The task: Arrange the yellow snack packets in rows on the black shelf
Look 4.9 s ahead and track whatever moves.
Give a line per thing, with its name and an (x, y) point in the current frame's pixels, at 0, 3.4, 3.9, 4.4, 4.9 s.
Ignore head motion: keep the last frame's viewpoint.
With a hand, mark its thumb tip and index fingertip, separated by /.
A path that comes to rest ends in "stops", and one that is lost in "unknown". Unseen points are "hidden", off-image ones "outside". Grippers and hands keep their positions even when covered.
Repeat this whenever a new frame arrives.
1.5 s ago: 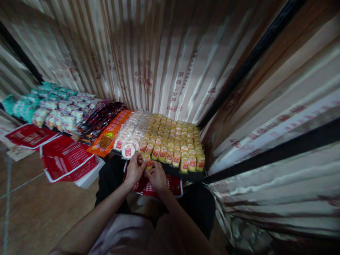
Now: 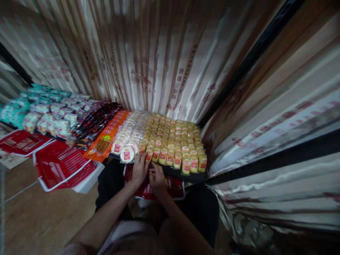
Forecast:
yellow snack packet: hidden (154, 181) (162, 172) (154, 163) (155, 160)
right hand: (152, 172)/(151, 163) (158, 194)/(157, 184) (162, 177)/(163, 173) (156, 165)/(157, 162) (156, 165)/(159, 161)

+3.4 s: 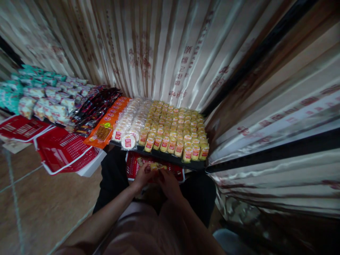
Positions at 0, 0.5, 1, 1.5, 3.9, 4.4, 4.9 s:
yellow snack packet: (155, 167) (164, 159) (156, 151) (157, 148) stops
right hand: (159, 179)/(158, 170) (164, 164)/(165, 161) (158, 153)/(159, 149) (158, 152)/(161, 149) unknown

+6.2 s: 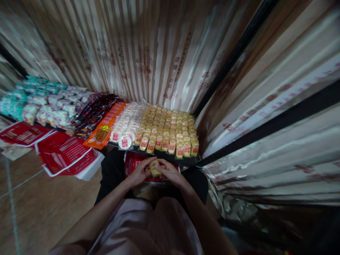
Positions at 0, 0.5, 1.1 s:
yellow snack packet: (155, 169) (156, 161) (165, 153)
left hand: (152, 170)/(155, 158) (153, 166)/(154, 161) (158, 160)/(160, 154)
right hand: (155, 165)/(153, 164) (156, 166)/(155, 164) (167, 155)/(166, 155)

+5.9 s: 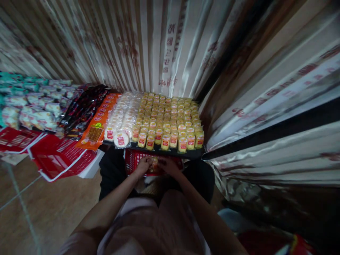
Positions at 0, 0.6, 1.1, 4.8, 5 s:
yellow snack packet: (155, 163) (162, 161) (169, 156) (193, 148) (193, 148)
left hand: (154, 159)/(153, 162) (162, 161)/(160, 157) (169, 156)/(167, 153) (148, 157)/(149, 158) (146, 160)/(146, 159)
right hand: (159, 164)/(156, 162) (164, 166)/(161, 160) (172, 160)/(174, 150) (150, 155)/(151, 154) (154, 163)/(153, 161)

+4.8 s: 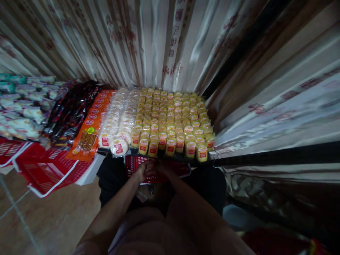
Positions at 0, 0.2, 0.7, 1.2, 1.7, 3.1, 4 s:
yellow snack packet: hidden (153, 167) (158, 175) (171, 174) (183, 159) (183, 151) (182, 150)
left hand: (150, 162)/(152, 162) (148, 166)/(148, 164) (154, 170)/(153, 168) (170, 175)/(169, 165) (182, 157)/(183, 150) (182, 163)/(186, 154) (182, 167)/(186, 155)
right hand: (153, 159)/(153, 158) (157, 167)/(156, 166) (163, 179)/(161, 172) (173, 180)/(170, 172) (187, 174)/(185, 160) (184, 168)/(180, 155) (187, 170)/(186, 157)

